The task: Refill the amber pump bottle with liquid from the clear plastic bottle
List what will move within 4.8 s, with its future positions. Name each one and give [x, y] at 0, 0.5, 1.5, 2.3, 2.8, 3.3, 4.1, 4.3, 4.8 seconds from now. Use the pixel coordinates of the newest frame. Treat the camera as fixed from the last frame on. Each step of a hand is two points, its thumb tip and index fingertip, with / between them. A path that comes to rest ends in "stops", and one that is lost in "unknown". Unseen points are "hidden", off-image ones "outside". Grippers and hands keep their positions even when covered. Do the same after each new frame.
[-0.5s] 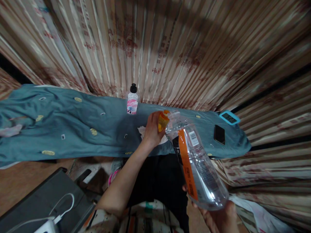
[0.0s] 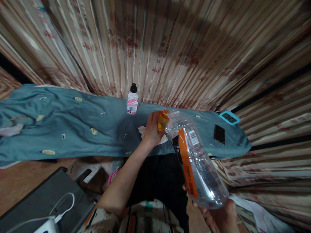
amber plastic bottle: [162, 122] [162, 122] [162, 121] [161, 128] [156, 129] [156, 129] [162, 121] stops
large clear bottle with orange and silver label: [199, 162] [199, 163] [193, 158] [196, 162] [187, 172] [195, 165] [190, 156] [190, 157] [191, 159]
left hand: [163, 128]/[163, 113] [163, 127]/[163, 113] [165, 126]/[163, 110] [171, 139]/[160, 118] [193, 181]/[197, 159] [203, 169]/[197, 144] [168, 126]/[161, 110] [168, 127]/[163, 111] [169, 129]/[164, 113]
right hand: [227, 196]/[202, 176] [226, 195]/[204, 176] [214, 186]/[200, 168] [227, 194]/[201, 169] [216, 198]/[180, 184] [210, 207]/[199, 183] [209, 185]/[196, 163] [211, 185]/[195, 165] [213, 188]/[198, 167]

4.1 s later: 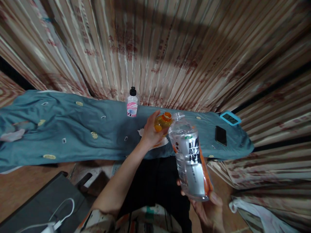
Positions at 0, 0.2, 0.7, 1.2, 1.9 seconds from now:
large clear bottle with orange and silver label: [190, 159] [191, 159] [192, 162] [195, 166] [196, 167]
right hand: [211, 188]/[197, 166] [212, 189]/[196, 167] [215, 192]/[199, 170] [220, 193]/[201, 177] [222, 194]/[202, 177]

